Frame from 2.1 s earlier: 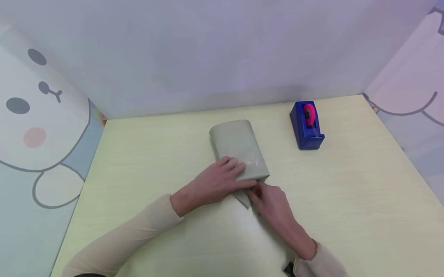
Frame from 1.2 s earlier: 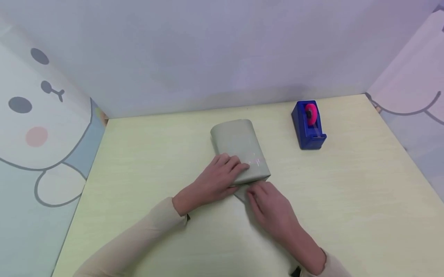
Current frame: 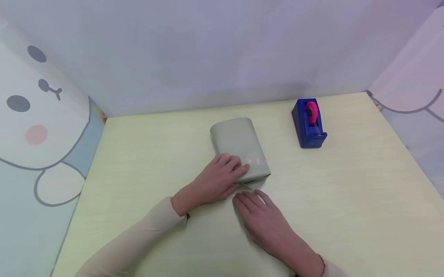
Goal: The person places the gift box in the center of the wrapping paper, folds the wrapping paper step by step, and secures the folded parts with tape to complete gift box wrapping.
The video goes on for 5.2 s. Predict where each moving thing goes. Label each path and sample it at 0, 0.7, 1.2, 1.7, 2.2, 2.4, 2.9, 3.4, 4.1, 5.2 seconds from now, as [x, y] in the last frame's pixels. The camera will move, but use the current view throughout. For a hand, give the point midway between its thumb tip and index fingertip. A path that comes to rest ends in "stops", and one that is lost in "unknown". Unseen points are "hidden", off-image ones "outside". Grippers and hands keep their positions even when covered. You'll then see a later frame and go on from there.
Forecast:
right hand: [243, 211] [247, 210] [246, 208] [248, 206] [255, 200] [256, 208] [262, 210] [264, 211] [263, 208] [254, 204]

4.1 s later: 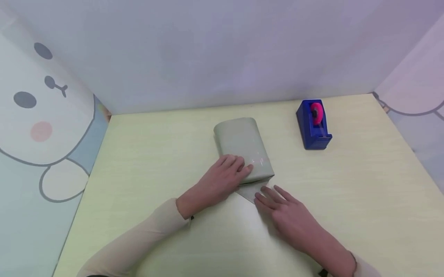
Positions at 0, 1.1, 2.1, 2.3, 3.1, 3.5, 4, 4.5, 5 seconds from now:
right hand: [266, 209] [257, 204] [259, 205] [262, 209] [261, 218] [264, 214] [266, 211] [262, 205] [261, 204]

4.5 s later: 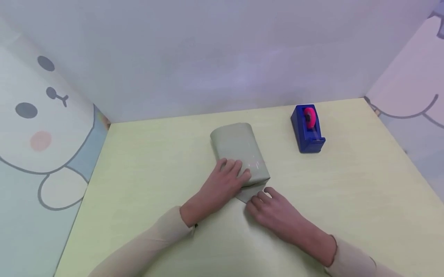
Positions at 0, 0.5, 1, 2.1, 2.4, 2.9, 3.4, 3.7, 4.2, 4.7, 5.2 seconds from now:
left hand: [243, 178] [243, 177] [243, 177] [243, 180] [241, 179] [246, 181] [247, 181] [247, 181] [246, 180] [247, 181] [222, 185]
right hand: [258, 208] [258, 207] [258, 200] [258, 180] [260, 174] [261, 171] [261, 169] [261, 167] [267, 168] [258, 175] [252, 178]

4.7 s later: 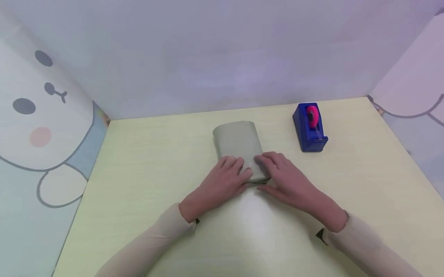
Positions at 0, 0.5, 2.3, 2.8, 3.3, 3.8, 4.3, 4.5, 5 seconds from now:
left hand: [249, 180] [223, 184] [246, 180] stops
right hand: [260, 174] [254, 178] [337, 125] [324, 133] [324, 132] [329, 137] [324, 140] [324, 139] [328, 140]

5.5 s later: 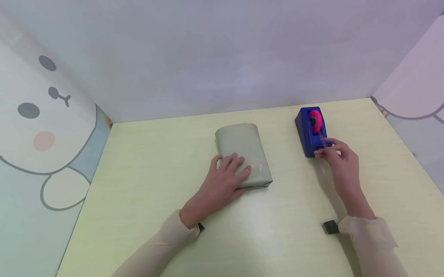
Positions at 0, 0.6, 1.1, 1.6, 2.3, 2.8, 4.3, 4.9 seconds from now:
right hand: [329, 150] [329, 151] [328, 156] [291, 184] [253, 195] [253, 197] [255, 193] [263, 191]

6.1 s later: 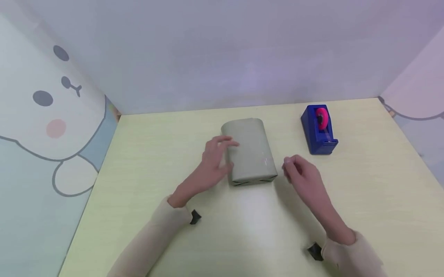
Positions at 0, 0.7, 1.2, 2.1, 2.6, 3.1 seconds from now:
gift box in gray-green wrapping paper: [249, 152] [253, 151] [255, 175] stops
left hand: [236, 157] [233, 161] [231, 184] [236, 165] stops
right hand: [284, 166] [276, 160] [278, 187] [269, 163] stops

